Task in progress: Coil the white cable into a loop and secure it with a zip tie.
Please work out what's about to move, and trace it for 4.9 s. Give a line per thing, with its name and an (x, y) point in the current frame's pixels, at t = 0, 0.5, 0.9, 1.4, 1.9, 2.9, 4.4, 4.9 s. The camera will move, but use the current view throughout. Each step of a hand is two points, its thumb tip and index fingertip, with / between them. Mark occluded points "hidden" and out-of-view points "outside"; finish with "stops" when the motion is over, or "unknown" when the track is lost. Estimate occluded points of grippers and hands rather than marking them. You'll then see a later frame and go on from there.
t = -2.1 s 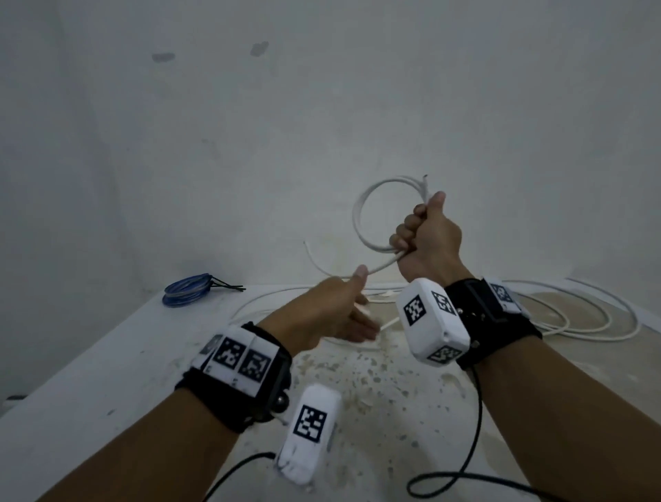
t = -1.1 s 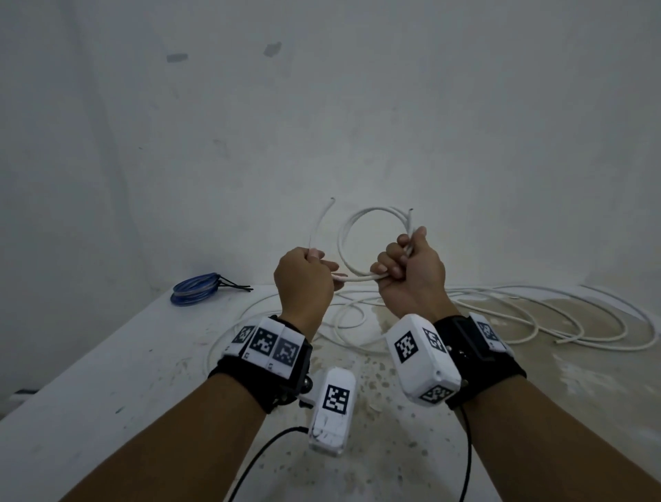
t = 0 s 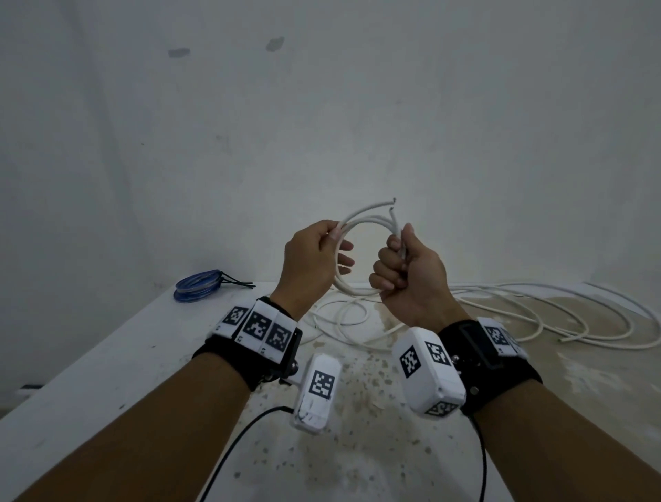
short white cable: (368, 252) (358, 263) (346, 278) (341, 298) (351, 292) (355, 320) (489, 362) (478, 362)
left hand: (335, 227)/(348, 230) (337, 225)/(354, 228) (339, 232)/(358, 234) (351, 244)/(351, 258) (331, 248)/(344, 259) (362, 263)/(362, 274) (497, 304)/(498, 319) (489, 305)/(487, 319)
right hand: (404, 226)/(395, 249) (391, 236)/(381, 258) (374, 245)/(363, 267) (362, 254)/(352, 282) (372, 252)/(367, 273) (373, 271)/(372, 283) outside outside

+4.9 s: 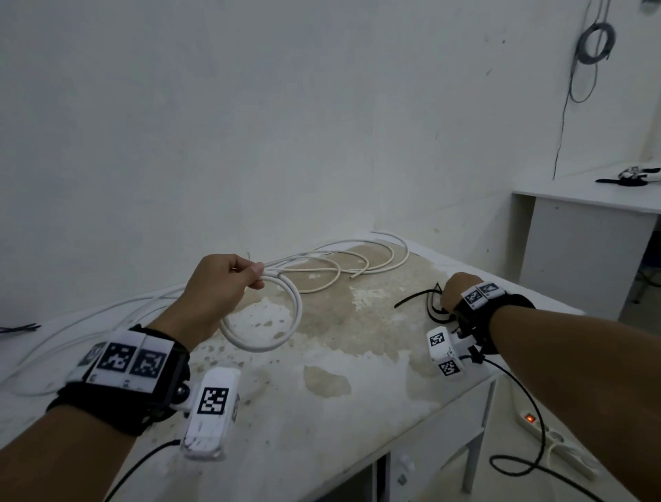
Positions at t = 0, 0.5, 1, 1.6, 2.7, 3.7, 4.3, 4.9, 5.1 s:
short white cable: (261, 312) (254, 316) (252, 320) (233, 330) (153, 345) (160, 312) (159, 310) (130, 301) (137, 304)
black zip tie: hidden (430, 273) (361, 290) (332, 317) (198, 296) (161, 304) (163, 288) (117, 279) (121, 254)
left hand: (259, 262)/(262, 274) (254, 267)/(259, 280) (252, 271)/(255, 283) (231, 281)/(234, 292) (151, 297)/(153, 308) (147, 275)/(152, 277) (148, 272)/(158, 272) (111, 263)/(123, 265) (120, 266)/(129, 268)
right hand: (452, 296)/(449, 298) (439, 286)/(443, 290) (375, 280)/(376, 289) (345, 293)/(344, 293) (188, 289)/(204, 283) (158, 270)/(164, 274) (154, 266)/(159, 271) (123, 303)/(112, 290) (120, 260)/(121, 262)

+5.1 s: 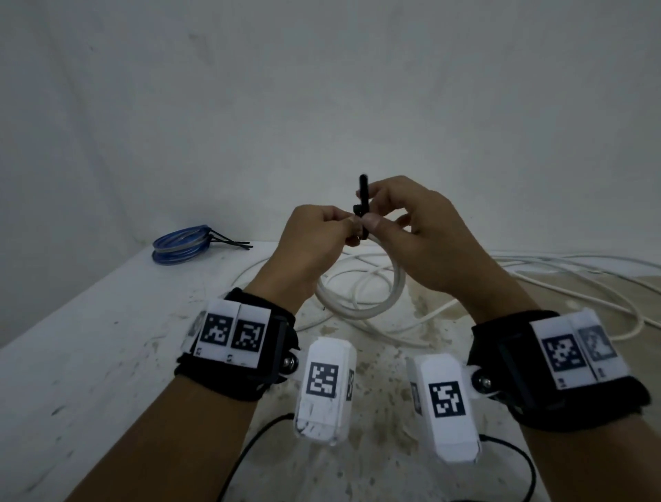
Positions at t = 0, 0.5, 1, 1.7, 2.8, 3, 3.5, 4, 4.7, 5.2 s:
short white cable: (359, 277) (351, 268) (346, 276) (349, 290) (388, 305) (402, 307) (405, 312) (393, 297) (399, 291) (396, 301)
black zip tie: (364, 207) (369, 198) (355, 229) (370, 241) (413, 239) (422, 237) (428, 241) (411, 222) (412, 209) (414, 223)
left hand: (354, 220)/(363, 227) (347, 206)/(356, 215) (343, 218)/(353, 227) (366, 230)/(369, 240) (404, 241)/(413, 255) (412, 242)/(422, 260) (419, 254)/(430, 261) (397, 235)/(396, 235) (401, 224)/(403, 226) (403, 245)/(415, 252)
right hand: (363, 215)/(367, 221) (374, 195)/(374, 198) (367, 223)/(362, 236) (373, 232)/(368, 221) (423, 201)/(420, 222) (433, 197)/(431, 226) (431, 193)/(431, 213) (397, 211)/(399, 229) (397, 195)/(409, 221) (401, 214)/(418, 235)

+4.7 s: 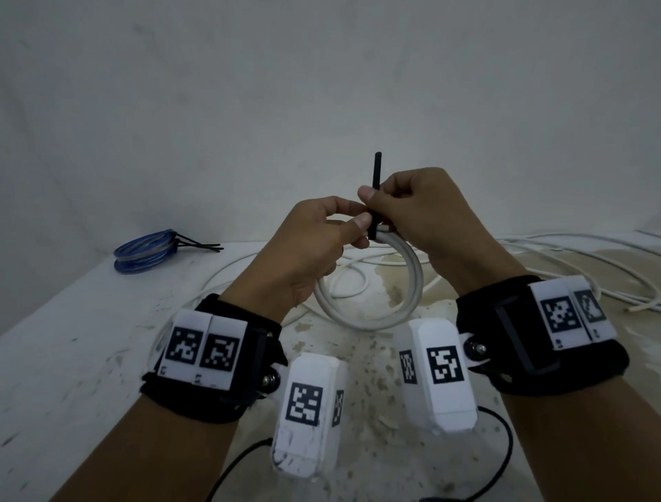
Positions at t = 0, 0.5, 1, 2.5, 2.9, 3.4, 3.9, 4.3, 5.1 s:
short white cable: (368, 282) (364, 294) (367, 301) (346, 277) (356, 287) (366, 300) (369, 297) (336, 268) (137, 245)
black zip tie: (375, 199) (380, 212) (378, 224) (354, 211) (366, 230) (379, 214) (383, 210) (357, 202) (234, 192)
left hand: (365, 214)/(368, 217) (368, 235)/(381, 242) (370, 244)/(379, 249) (354, 214)/(350, 211) (362, 228)/(365, 233) (371, 242)/(376, 246) (380, 242)/(390, 244) (350, 207)/(342, 202) (144, 188)/(168, 220)
right hand: (359, 185)/(373, 211) (366, 204)/(383, 224) (367, 218)/(382, 237) (353, 218)/(353, 224) (354, 204)/(363, 221) (358, 215)/(373, 238) (365, 209)/(376, 232) (353, 190)/(338, 217) (195, 202)/(196, 216)

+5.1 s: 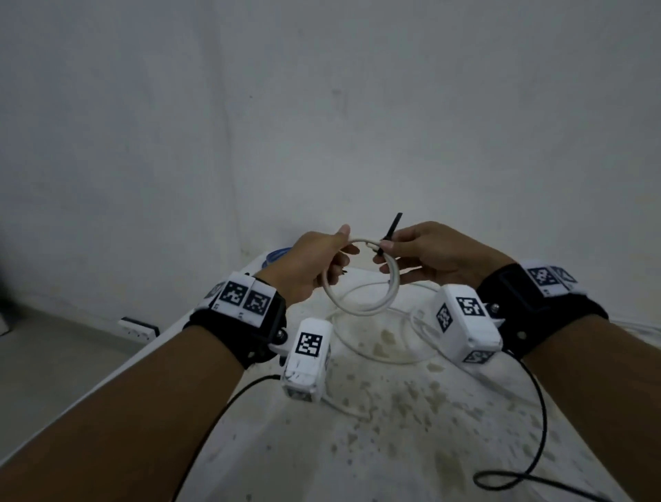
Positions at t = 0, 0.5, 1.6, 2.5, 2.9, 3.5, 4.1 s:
short white cable: (360, 277) (352, 263) (364, 276) hidden hidden hidden hidden
black zip tie: (390, 233) hidden (400, 279) stops
long white cable: hidden hidden (397, 318) (526, 240) (532, 289) (501, 389) (521, 353)
left hand: (343, 225)/(355, 253) (349, 304)/(332, 307) (362, 314)/(346, 320) (465, 233)/(462, 246) (474, 302)/(457, 318) (451, 337)/(450, 349) (487, 302)/(510, 314)
right hand: (381, 244)/(376, 253) (369, 264)/(376, 264) (456, 290)/(468, 309) (559, 300)/(542, 316) (604, 281)/(599, 286) (654, 299)/(619, 298) (586, 352)/(605, 368)

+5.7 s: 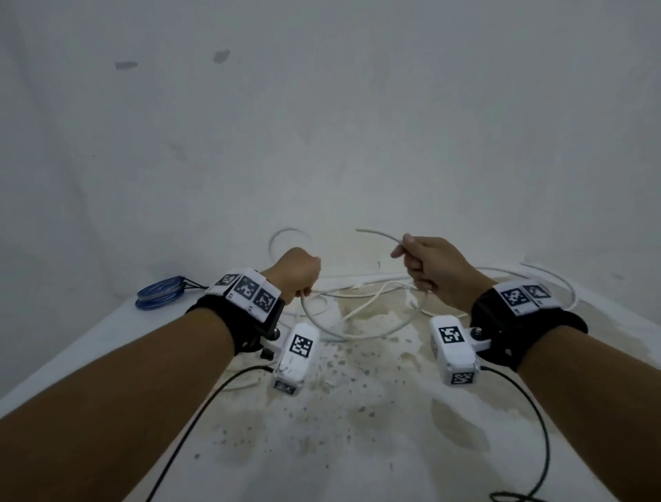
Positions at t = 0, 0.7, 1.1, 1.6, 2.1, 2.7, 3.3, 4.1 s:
long white cable: (362, 333) (296, 288) (294, 274) (281, 275) (283, 272) (273, 272) (287, 259) (373, 224)
left hand: (316, 263)/(319, 272) (273, 247)/(283, 260) (276, 236)/(287, 244) (277, 218)/(279, 236) (272, 219)/(273, 238) (280, 222)/(275, 239) (251, 205)/(253, 214) (330, 254)/(339, 252)
right hand: (407, 234)/(397, 255) (330, 245)/(318, 246) (317, 235)/(308, 241) (301, 225)/(295, 243) (320, 228)/(310, 240) (281, 229)/(282, 254) (305, 223)/(302, 238) (409, 207)/(401, 218)

